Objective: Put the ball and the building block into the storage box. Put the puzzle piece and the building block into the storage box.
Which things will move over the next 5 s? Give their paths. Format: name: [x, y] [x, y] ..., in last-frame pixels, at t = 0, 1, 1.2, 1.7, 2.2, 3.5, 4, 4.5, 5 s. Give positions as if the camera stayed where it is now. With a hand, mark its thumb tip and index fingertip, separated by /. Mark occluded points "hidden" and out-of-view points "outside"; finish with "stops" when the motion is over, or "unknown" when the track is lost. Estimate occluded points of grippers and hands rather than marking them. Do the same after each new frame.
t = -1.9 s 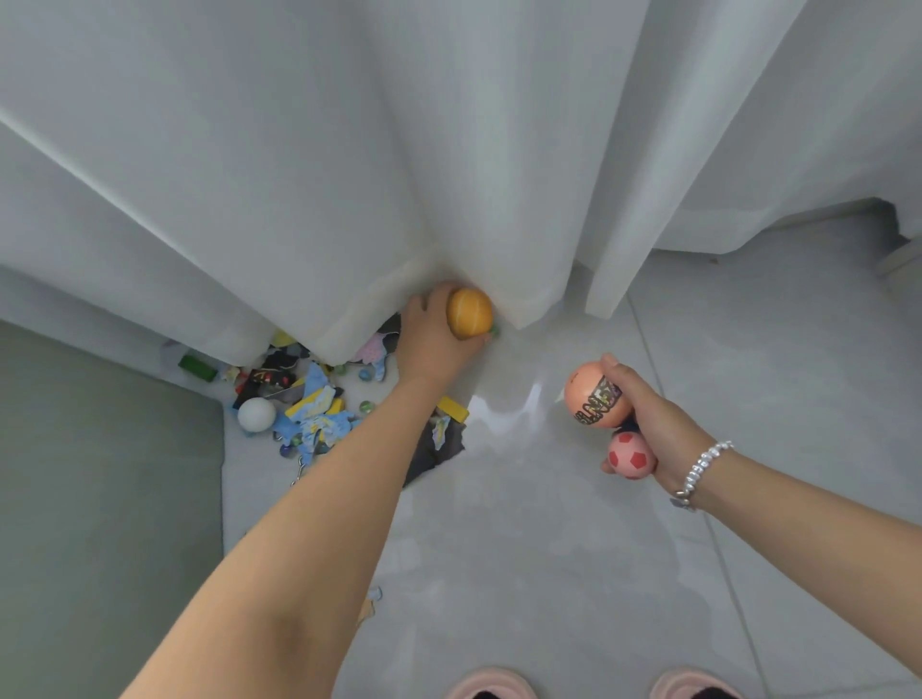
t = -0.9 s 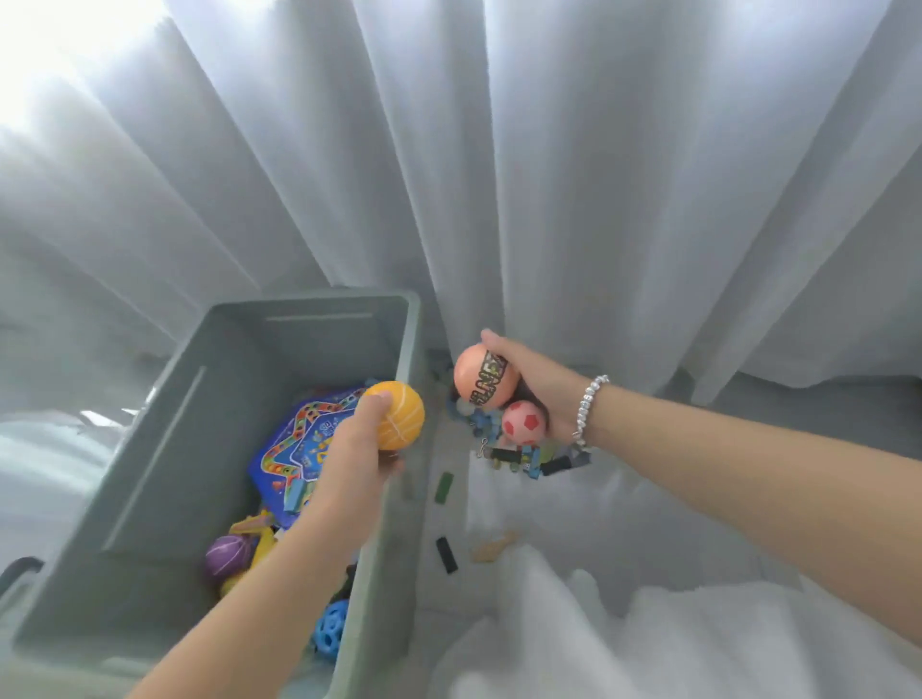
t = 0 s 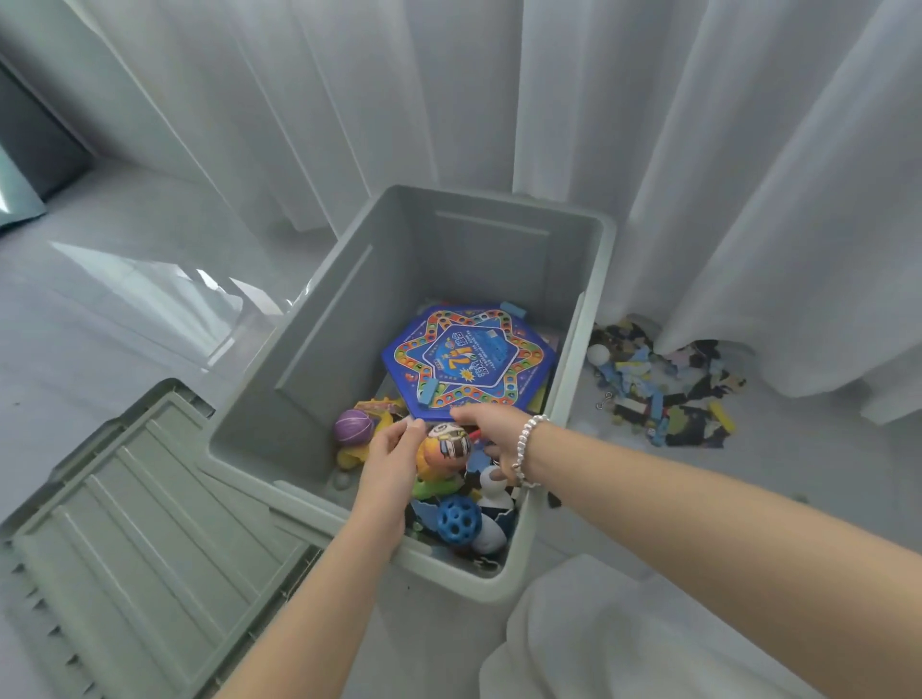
green puzzle piece: hidden hidden hidden [710, 423] [710, 423] [753, 475] [760, 472] [767, 469] [775, 465]
black building block: hidden hidden hidden [715, 441] [715, 441] [771, 474] [791, 489] [781, 469] [779, 474]
left hand: [420, 417]/[414, 419] [832, 389]/[820, 397] [823, 429]/[813, 437] [773, 520]/[777, 526] [751, 498]/[753, 503] [773, 483]/[782, 461] [782, 479]/[792, 463] [774, 457]/[779, 440] [777, 471]/[775, 445]
right hand: [449, 411]/[463, 422] [863, 421]/[855, 432] [832, 489]/[832, 496] [798, 621]/[799, 609] [801, 578]/[825, 583] [757, 453]/[721, 454] [760, 473]/[743, 465] [762, 451]/[740, 450] [769, 433]/[729, 441]

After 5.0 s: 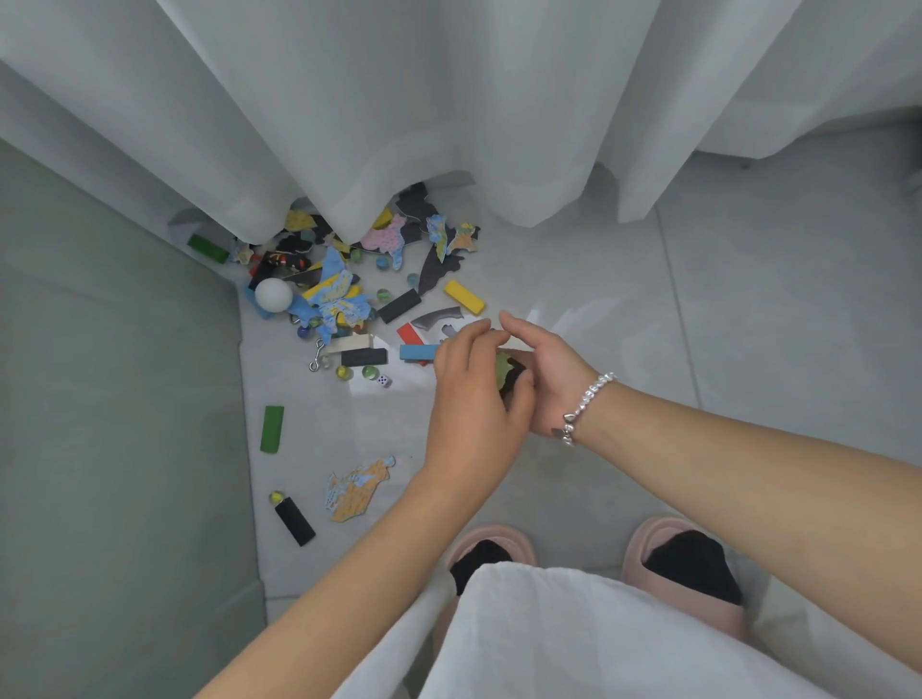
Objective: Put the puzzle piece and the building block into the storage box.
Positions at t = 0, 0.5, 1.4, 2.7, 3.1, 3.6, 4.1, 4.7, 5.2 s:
green puzzle piece: [503, 369] [485, 374] [502, 382] [531, 381] [532, 374] [400, 255] outside outside hidden
black building block: [513, 378] [511, 398] [536, 407] [566, 406] [566, 401] [467, 293] outside hidden hidden
blue building block: [418, 352] [421, 359] [424, 367] [461, 334] [441, 334] [176, 256] hidden outside hidden
red building block: [409, 334] hidden hidden hidden [439, 352] [271, 286] outside [48, 598] [48, 598]
gray-backed puzzle piece: [466, 339] [466, 339] [466, 339] [481, 339] [470, 336] [134, 210] hidden hidden hidden
left hand: [514, 369]/[505, 329] [429, 345]/[435, 319] [434, 373]/[416, 356] [481, 354]/[457, 340] [472, 351]/[455, 341] [312, 259]/[271, 246] outside outside [73, 331]/[100, 308]
right hand: [495, 313]/[456, 349] [488, 343]/[477, 363] [505, 352]/[502, 376] [533, 353]/[528, 376] [536, 346]/[531, 369] [406, 204]/[406, 248] outside outside [143, 313]/[161, 334]

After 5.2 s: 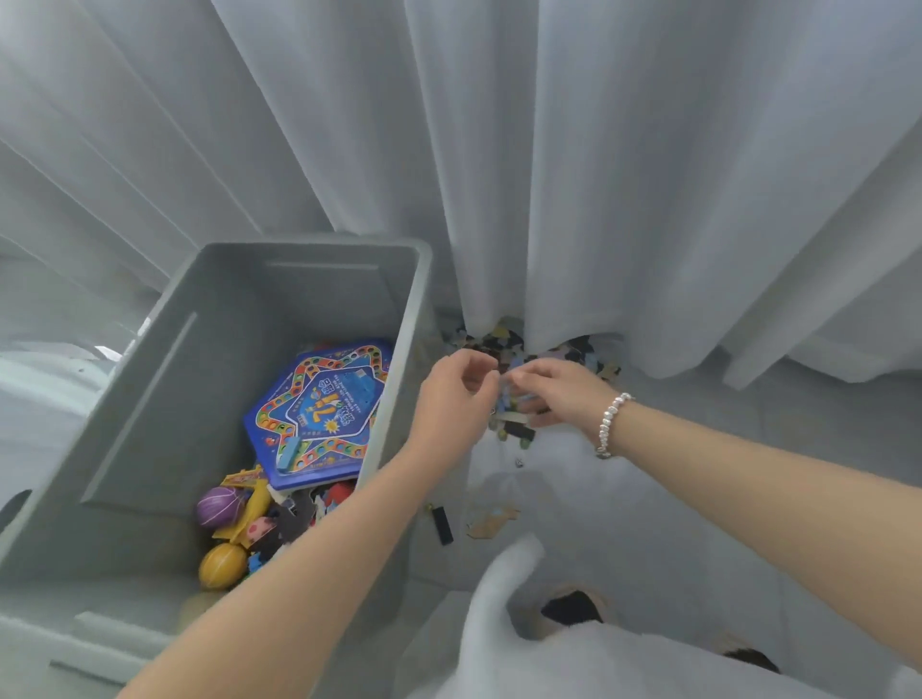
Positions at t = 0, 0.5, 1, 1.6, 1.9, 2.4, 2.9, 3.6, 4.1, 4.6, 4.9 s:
black building block: [441, 525] [444, 521] [447, 519] [470, 507] [484, 493] [494, 468] [524, 468] [564, 483] [538, 482] stops
orange and blue puzzle piece: [491, 522] [488, 522] [484, 522] [497, 496] [511, 466] [509, 441] [532, 446] [557, 451] [531, 448] [528, 443] [529, 441]
green building block: [449, 456] [449, 456] [449, 456] [449, 456] [449, 456] [449, 456] [449, 456] [449, 456] [459, 456] [468, 457] [468, 457]
yellow glass marble: hidden hidden hidden [457, 479] [471, 475] [498, 469] [525, 472] [563, 486] [540, 483] stops
small white die: [522, 464] [522, 464] [522, 464] [522, 464] hidden hidden hidden [514, 454] [488, 459] [461, 463] hidden
left hand: [491, 368]/[496, 362] [468, 451]/[457, 443] [462, 508]/[444, 494] [463, 481]/[454, 470] [485, 464]/[484, 455] [508, 456]/[503, 441] [519, 462]/[520, 447] [528, 455]/[514, 442] [460, 460]/[458, 453] [468, 462]/[468, 448] [467, 465]/[466, 446]
right hand: [511, 369]/[502, 379] [525, 446]/[526, 451] [493, 514]/[496, 493] [506, 499]/[521, 488] [512, 472]/[511, 460] [516, 446]/[498, 443] [540, 436]/[518, 439] [564, 447]/[553, 453] [539, 446]/[529, 451] stops

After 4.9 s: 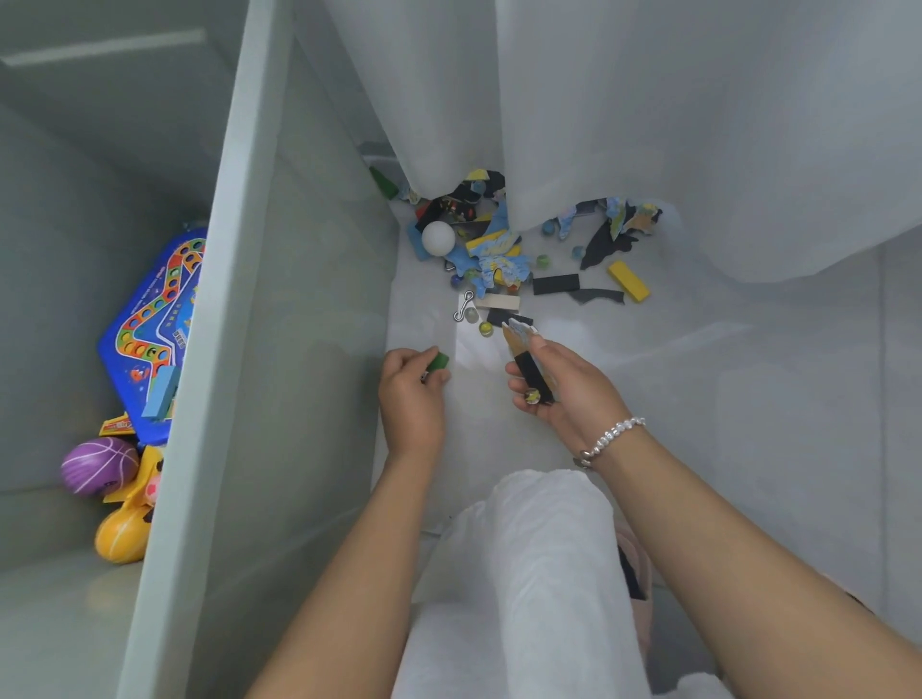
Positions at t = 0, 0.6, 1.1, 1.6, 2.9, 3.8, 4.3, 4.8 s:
black building block: [533, 376] [380, 258] [292, 277] [210, 296] [210, 296] [210, 296] [210, 296] hidden
orange and blue puzzle piece: [519, 337] [230, 172] [177, 196] [130, 217] hidden hidden hidden hidden
green building block: [436, 363] [25, 220] [158, 385] hidden hidden hidden hidden hidden
yellow glass marble: [532, 396] [293, 297] hidden hidden hidden hidden hidden hidden
white sheer curtain: [576, 101] [576, 101] [576, 101] [576, 101] [576, 101] outside outside outside
heap of puzzle pieces and blocks: [498, 252] [498, 252] [498, 252] [498, 252] [553, 298] [538, 298] stops
left hand: [434, 375]/[431, 349] [46, 242]/outside outside/[12, 255] [431, 171]/[441, 140] [548, 291]/[533, 262] [463, 182]/[418, 169] [441, 171]/[438, 146] [467, 185]/[431, 152]
right hand: [529, 336]/[514, 346] [229, 136]/[199, 196] [83, 261]/[92, 289] [484, 203]/[464, 201] [582, 309]/[577, 299] [481, 42]/[510, 36] [447, 2]/[454, 53] [502, 56]/[497, 55]

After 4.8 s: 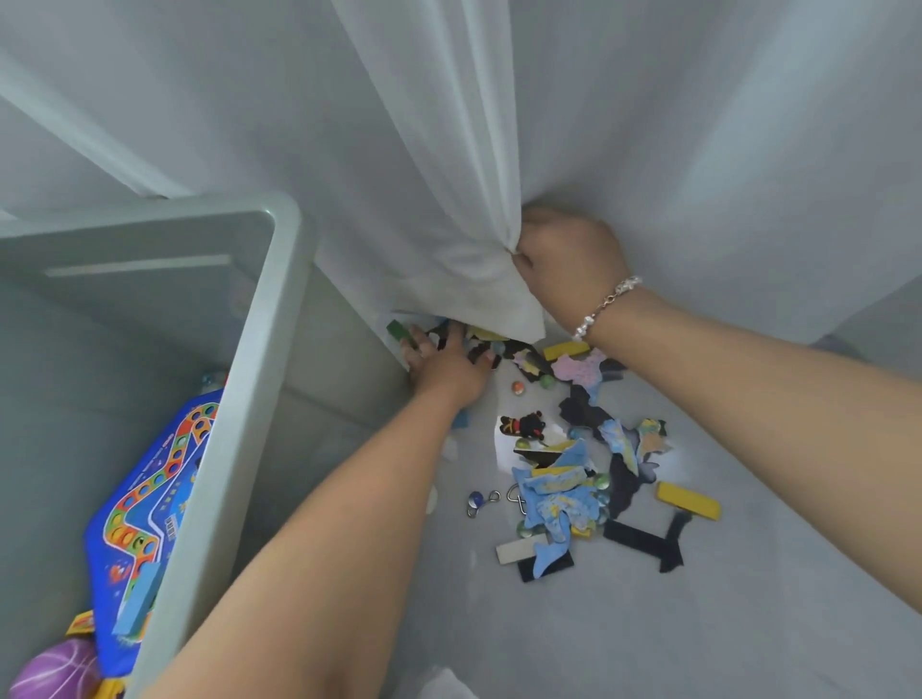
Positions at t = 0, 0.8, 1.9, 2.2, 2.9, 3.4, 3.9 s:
white sheer curtain: [497, 173] [561, 164] [660, 171] [612, 210] stops
heap of puzzle pieces and blocks: [565, 468] [573, 466] [571, 475] [578, 481] [582, 487] [576, 497] [575, 494]
green building block: [399, 331] [457, 379] [478, 392] [461, 386] [501, 400] stops
blue building block: [461, 418] [443, 449] [458, 457] [440, 444] stops
left hand: [486, 347]/[450, 312] [553, 402]/[525, 362] [693, 499]/[710, 456] [536, 406]/[515, 364] [569, 450]/[548, 399] [571, 441]/[547, 410] [570, 439]/[554, 414]
right hand: [520, 255]/[515, 255] [594, 238]/[583, 224] [658, 235]/[687, 257] [626, 358]/[627, 302] [615, 495]/[630, 445] [592, 534]/[635, 502] [615, 491]/[645, 472]

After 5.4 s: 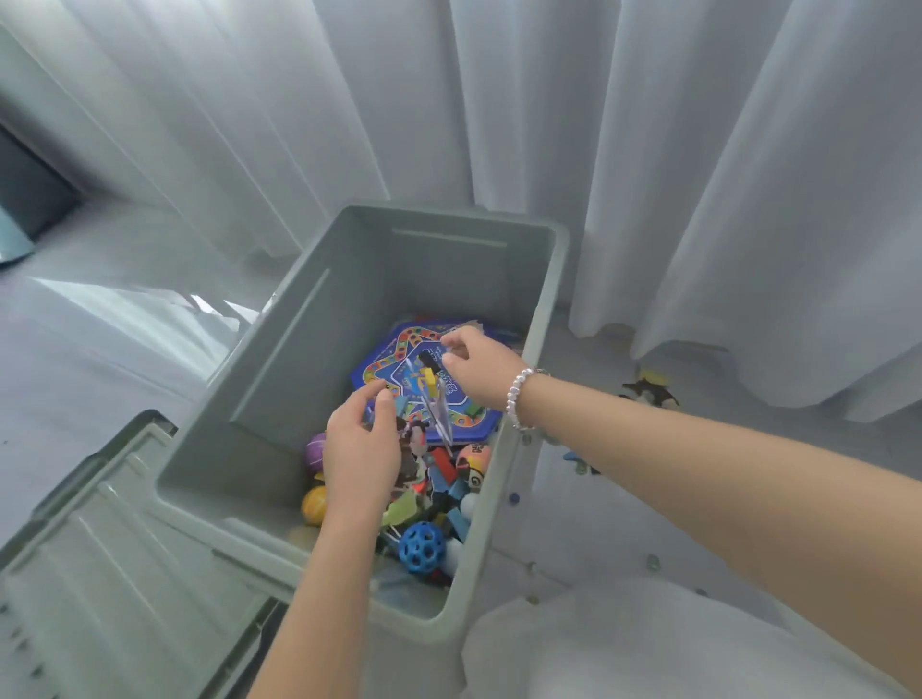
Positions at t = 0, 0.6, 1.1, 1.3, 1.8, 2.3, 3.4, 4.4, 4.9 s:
dark blue marble: [513, 499] [513, 499] [513, 499] [513, 499] [513, 499] [485, 526] hidden hidden hidden
green glass marble: [653, 562] [653, 562] [669, 565] [675, 566] [687, 568] hidden hidden hidden hidden
left hand: [387, 386]/[394, 375] [568, 419]/[573, 409] [559, 540]/[532, 533] [556, 562]/[533, 549] [532, 532]/[509, 513] [537, 514]/[530, 511] [557, 463]/[560, 463] [540, 446]/[530, 440] [544, 429]/[553, 447]
right hand: [444, 348]/[441, 335] [585, 433]/[584, 425] [634, 528]/[650, 512] [641, 551]/[664, 533] [671, 569]/[683, 558] [667, 549]/[680, 550] [640, 481]/[641, 482] [630, 480]/[631, 481] [644, 474]/[630, 471]

